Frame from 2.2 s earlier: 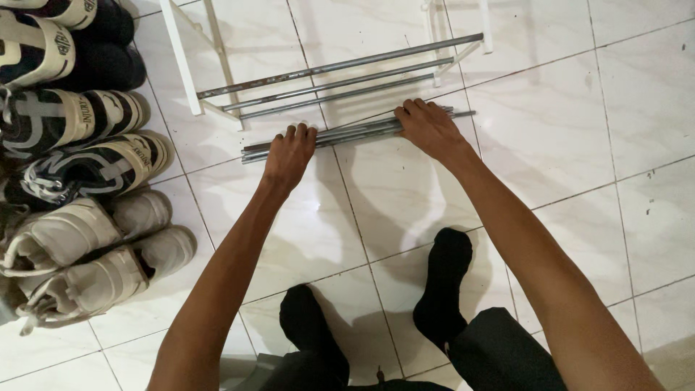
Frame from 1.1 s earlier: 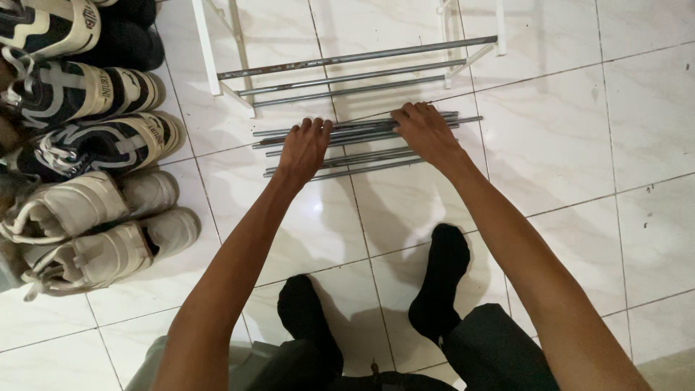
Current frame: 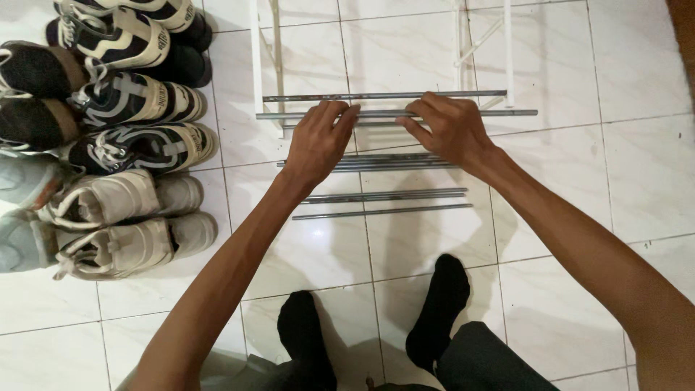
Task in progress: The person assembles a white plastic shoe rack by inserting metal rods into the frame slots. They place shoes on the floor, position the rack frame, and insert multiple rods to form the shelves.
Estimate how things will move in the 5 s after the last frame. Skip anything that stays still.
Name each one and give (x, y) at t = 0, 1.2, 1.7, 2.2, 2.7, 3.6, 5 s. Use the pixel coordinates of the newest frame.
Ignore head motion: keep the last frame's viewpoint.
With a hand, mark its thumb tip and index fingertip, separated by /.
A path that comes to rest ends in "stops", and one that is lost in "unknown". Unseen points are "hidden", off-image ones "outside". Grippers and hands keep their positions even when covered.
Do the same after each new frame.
single gray metal rod: (396, 113) (398, 78) (390, 78) (386, 80) (382, 80) (370, 92) (370, 96)
left hand: (352, 121)/(356, 108) (313, 164)/(327, 146) (229, 87)/(230, 72) (257, 105)/(251, 90) (272, 107)/(266, 98) (273, 102)/(268, 93) (276, 104)/(270, 105)
right hand: (399, 122)/(413, 115) (384, 83)/(389, 79) (365, 84)/(366, 81) (365, 87)/(367, 86) (361, 87)/(363, 87) (357, 93)/(356, 94) (354, 96)/(354, 101)

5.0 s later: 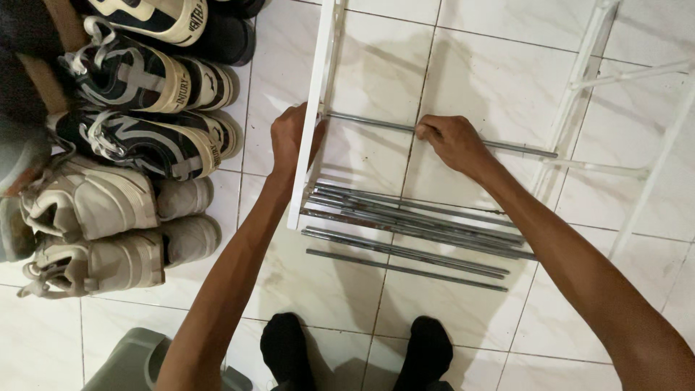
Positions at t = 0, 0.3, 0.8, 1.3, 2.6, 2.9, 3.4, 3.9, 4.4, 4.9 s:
single gray metal rod: (441, 134) (442, 132) (442, 136) (437, 141) (436, 139) (423, 138) (421, 141) (412, 141) (409, 141) (406, 139)
white plastic rack side frame: (327, 56) (327, 57) (327, 54) (332, 46) (390, 25) stops
white plastic rack side frame: (630, 76) (630, 76) (630, 76) (630, 76) (630, 76) (621, 86) (622, 91) (621, 90) (617, 89) (610, 87)
left hand: (323, 122)/(316, 121) (325, 125)/(319, 116) (326, 127)/(320, 117) (313, 114)/(313, 104) (509, 148)/(516, 143) (503, 156)/(510, 152) (513, 160)/(514, 159) (508, 161)/(511, 156) (506, 156)/(506, 156) (492, 162)/(502, 140)
right hand: (421, 129)/(418, 132) (411, 140)/(421, 131) (411, 134)/(420, 137) (426, 124)/(432, 131) (576, 178)/(607, 135) (589, 191)/(602, 146) (589, 191)/(621, 146) (595, 188)/(632, 140) (600, 178)/(653, 135) (588, 178)/(626, 151)

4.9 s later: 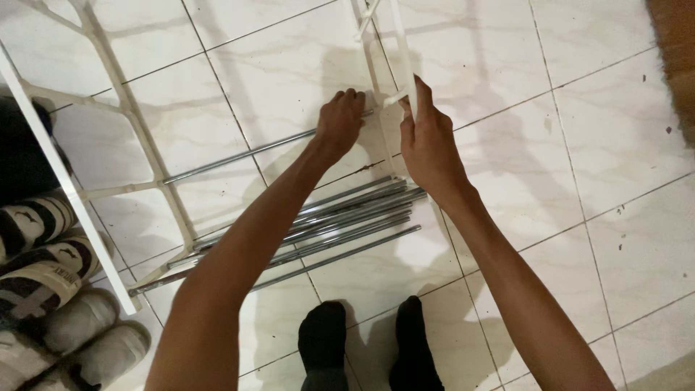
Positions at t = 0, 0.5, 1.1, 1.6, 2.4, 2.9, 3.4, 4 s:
white plastic rack side frame: (374, 15) (365, 8) outside outside outside stops
left hand: (362, 124)/(357, 99) (344, 122)/(347, 109) (354, 109)/(352, 107) (360, 106)/(352, 108) (361, 108)/(351, 106) (359, 113)/(352, 103) (359, 114)/(358, 102) (365, 107)/(357, 110)
right hand: (405, 111)/(416, 70) (396, 115)/(395, 80) (412, 116)/(417, 84) (419, 118)/(417, 79) (401, 114)/(409, 82) (386, 118)/(388, 93) (384, 113)/(384, 90) (391, 119)/(388, 91)

